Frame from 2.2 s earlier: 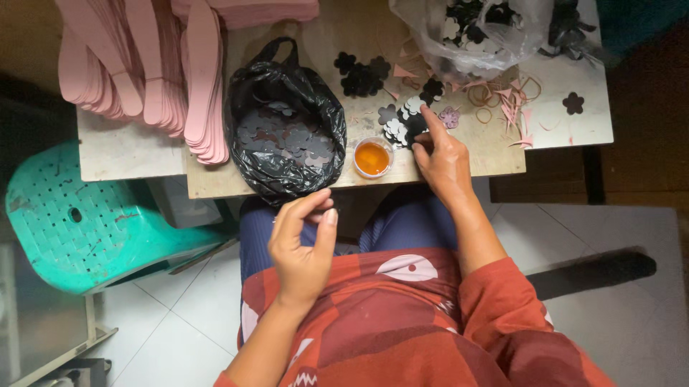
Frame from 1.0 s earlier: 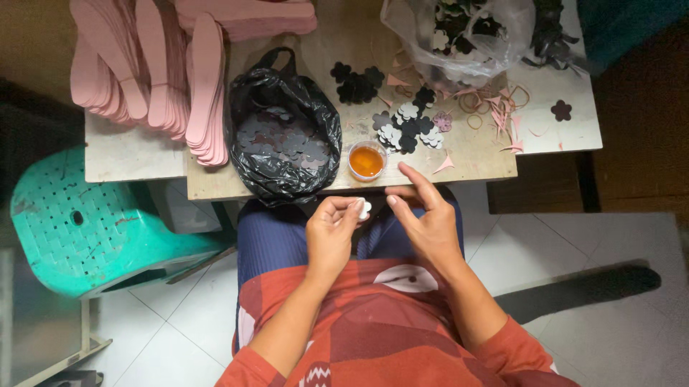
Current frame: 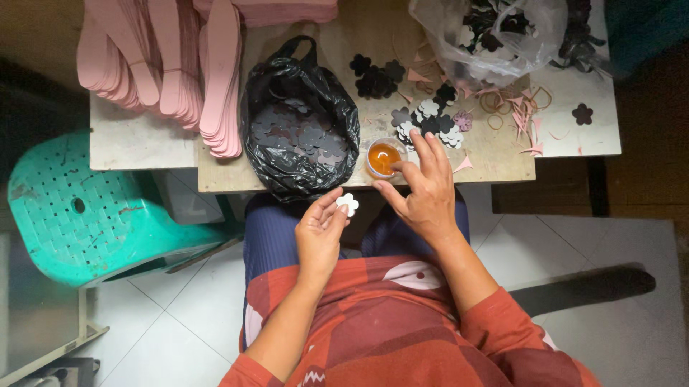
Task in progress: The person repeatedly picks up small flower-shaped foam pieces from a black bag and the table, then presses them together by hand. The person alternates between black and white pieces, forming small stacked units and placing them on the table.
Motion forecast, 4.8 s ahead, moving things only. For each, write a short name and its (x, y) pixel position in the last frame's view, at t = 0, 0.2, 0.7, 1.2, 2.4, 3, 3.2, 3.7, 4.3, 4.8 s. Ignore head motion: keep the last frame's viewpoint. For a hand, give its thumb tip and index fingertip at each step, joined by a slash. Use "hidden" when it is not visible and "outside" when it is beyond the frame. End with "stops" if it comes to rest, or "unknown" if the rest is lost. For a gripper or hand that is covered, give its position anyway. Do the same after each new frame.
small black-and-white foam flower: (347, 204) (352, 206) (369, 209) (373, 215) (381, 224) (387, 215) (385, 204) (377, 196) (382, 195) (384, 195)
left hand: (344, 207)/(341, 191) (348, 209)/(343, 190) (359, 215)/(352, 189) (363, 220)/(352, 193) (373, 222)/(362, 197) (330, 142)/(315, 124) (326, 139)/(314, 123) (304, 140)/(302, 132) (316, 143)/(309, 132) (315, 144)/(304, 125)
right hand: (379, 182)/(396, 167) (380, 187)/(402, 175) (391, 226)/(380, 212) (389, 233)/(378, 215) (396, 223)/(406, 186) (401, 221)/(413, 184) (399, 209)/(412, 172) (390, 202)/(406, 165) (396, 201)/(412, 165) (397, 200)/(420, 169)

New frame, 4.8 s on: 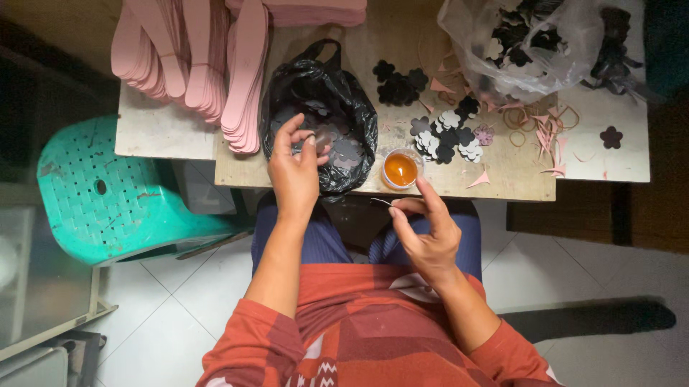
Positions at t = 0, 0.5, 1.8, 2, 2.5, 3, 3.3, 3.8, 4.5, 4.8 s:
small black-and-white foam flower: (381, 202) (367, 229) (364, 225) (363, 225) (359, 227) (363, 227) (365, 228) (365, 230) (375, 232) (373, 227)
dark brown foam flower: (320, 142) (356, 220) (363, 227) (362, 227) (359, 229) (362, 227) (364, 228) (364, 230) (373, 232) (372, 227)
left hand: (312, 140)/(301, 118) (349, 213)/(352, 188) (364, 233)/(352, 196) (363, 233)/(351, 196) (358, 230)/(344, 195) (362, 231)/(347, 197) (363, 232)/(349, 202) (364, 236)/(351, 203) (333, 220)/(324, 205) (366, 239)/(350, 210)
right hand: (395, 209)/(423, 176) (385, 232)/(403, 182) (380, 233)/(405, 187) (378, 232)/(404, 187) (376, 234)/(399, 186) (375, 236)/(397, 190) (377, 238)/(398, 192) (375, 235)/(396, 191) (387, 229)/(409, 189) (387, 227)/(409, 188)

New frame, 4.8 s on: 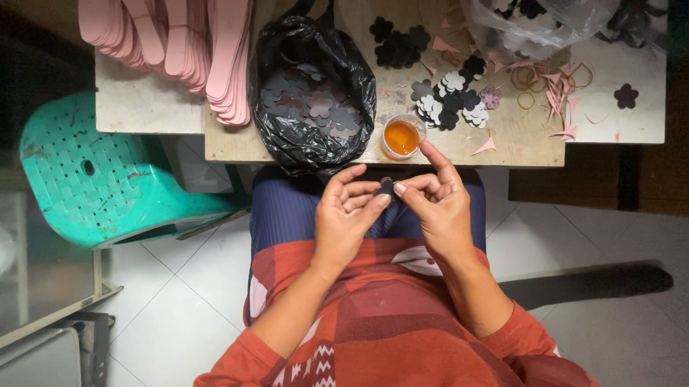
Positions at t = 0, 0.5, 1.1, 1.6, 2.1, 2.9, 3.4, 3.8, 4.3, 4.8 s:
small black-and-white foam flower: (386, 188) (383, 187) (386, 187) (418, 76) hidden hidden hidden hidden hidden hidden
dark brown foam flower: (385, 188) (382, 187) (384, 187) (416, 76) hidden hidden hidden hidden hidden hidden
small black-and-white foam flower: hidden hidden hidden hidden hidden hidden (466, 131) (426, 171) (365, 186) (353, 176)
left hand: (379, 202)/(361, 172) (380, 196)/(364, 167) (386, 195)/(373, 166) (364, 178)/(358, 158) (345, 155)/(346, 148) (382, 178)/(381, 169) (390, 184)/(390, 175) (397, 190)/(393, 171) (363, 186)/(360, 174) (347, 175)/(348, 162)
right hand: (402, 187)/(424, 145) (396, 191)/(415, 147) (395, 187)/(416, 137) (427, 66)/(458, 21) (461, 105)/(491, 61) (466, 119)/(490, 79) (477, 128)/(505, 99) (444, 169)/(468, 129) (379, 161)/(398, 135) (373, 153)/(393, 134)

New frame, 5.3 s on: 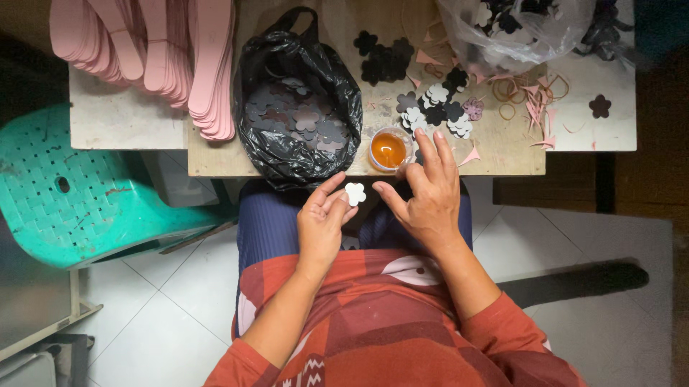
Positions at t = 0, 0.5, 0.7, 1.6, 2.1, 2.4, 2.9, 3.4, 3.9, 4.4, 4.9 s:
small black-and-white foam flower: (354, 193) (364, 204) (367, 208) (369, 210) (370, 216) (370, 220) (368, 223) (371, 223) (383, 200) (400, 185) (395, 199)
dark brown foam flower: hidden hidden hidden hidden hidden hidden hidden hidden (335, 142) (382, 184) (388, 200)
left hand: (344, 195)/(343, 174) (350, 207)/(347, 180) (354, 210)/(351, 182) (354, 210)/(348, 181) (358, 208)/(358, 185) (314, 143)/(311, 134) (308, 126)/(291, 106) (305, 120)/(296, 106) (336, 139)/(331, 115) (354, 173)/(383, 162) (362, 186)/(387, 175)
right hand: (377, 185)/(401, 174) (382, 225)/(370, 208) (385, 228)/(371, 210) (402, 220)/(397, 201) (386, 219)/(393, 193) (388, 222)/(399, 192) (384, 225)/(393, 193) (388, 225)/(396, 194) (394, 202)/(414, 157) (421, 186)/(437, 135) (415, 200)/(431, 148)

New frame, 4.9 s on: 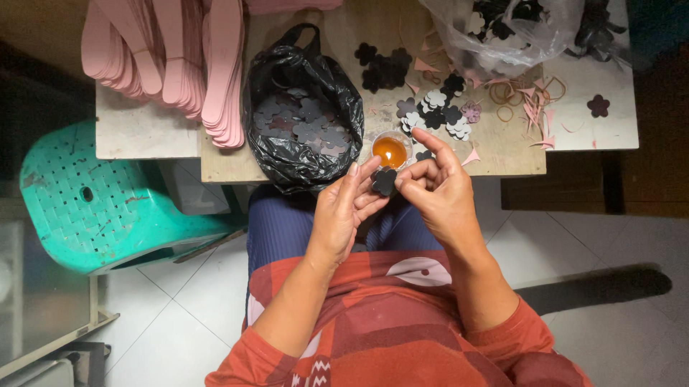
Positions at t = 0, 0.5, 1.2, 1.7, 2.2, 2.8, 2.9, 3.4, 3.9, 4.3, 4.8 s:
small black-and-white foam flower: (384, 182) (383, 187) (377, 186) (381, 189) (382, 190) (383, 192) (383, 192) (384, 194) (380, 191) (371, 183) (374, 102)
dark brown foam flower: (378, 183) (380, 188) (375, 186) (380, 190) (381, 191) (382, 193) (382, 193) (383, 195) (379, 191) (370, 184) (373, 102)
left hand: (352, 168)/(377, 161) (355, 173)/(376, 165) (372, 187)/(371, 162) (378, 191)/(366, 160) (381, 193)/(371, 163) (382, 195)/(372, 165) (380, 195)/(371, 166) (384, 199)/(375, 171) (378, 192)/(368, 166) (373, 186)/(363, 159) (319, 143)/(311, 124)
right hand: (402, 181)/(416, 133) (399, 187)/(414, 137) (399, 184)/(417, 136) (394, 193)/(411, 149) (395, 194)/(412, 150) (395, 194)/(412, 152) (395, 193)/(411, 152) (397, 196)/(412, 155) (405, 178)/(418, 144) (383, 184)/(403, 141) (386, 100)/(411, 58)

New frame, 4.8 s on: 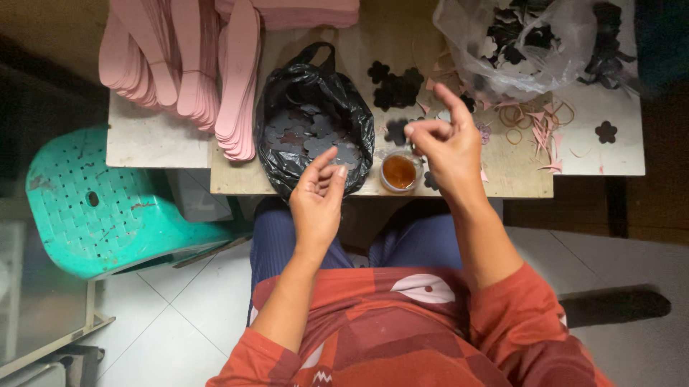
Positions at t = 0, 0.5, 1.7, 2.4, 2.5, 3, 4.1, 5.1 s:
left hand: (342, 171)/(335, 150) (370, 182)/(366, 164) (384, 224)/(385, 207) (384, 224)/(385, 203) (384, 224)/(383, 202) (378, 221)/(378, 202) (320, 132)/(303, 124) (336, 122)/(313, 122)
right hand: (411, 131)/(438, 90) (431, 156)/(460, 104) (427, 235)/(411, 222) (409, 240)/(402, 224) (406, 242)/(399, 223) (428, 234)/(424, 218) (409, 228)/(426, 196) (397, 228)/(412, 196)

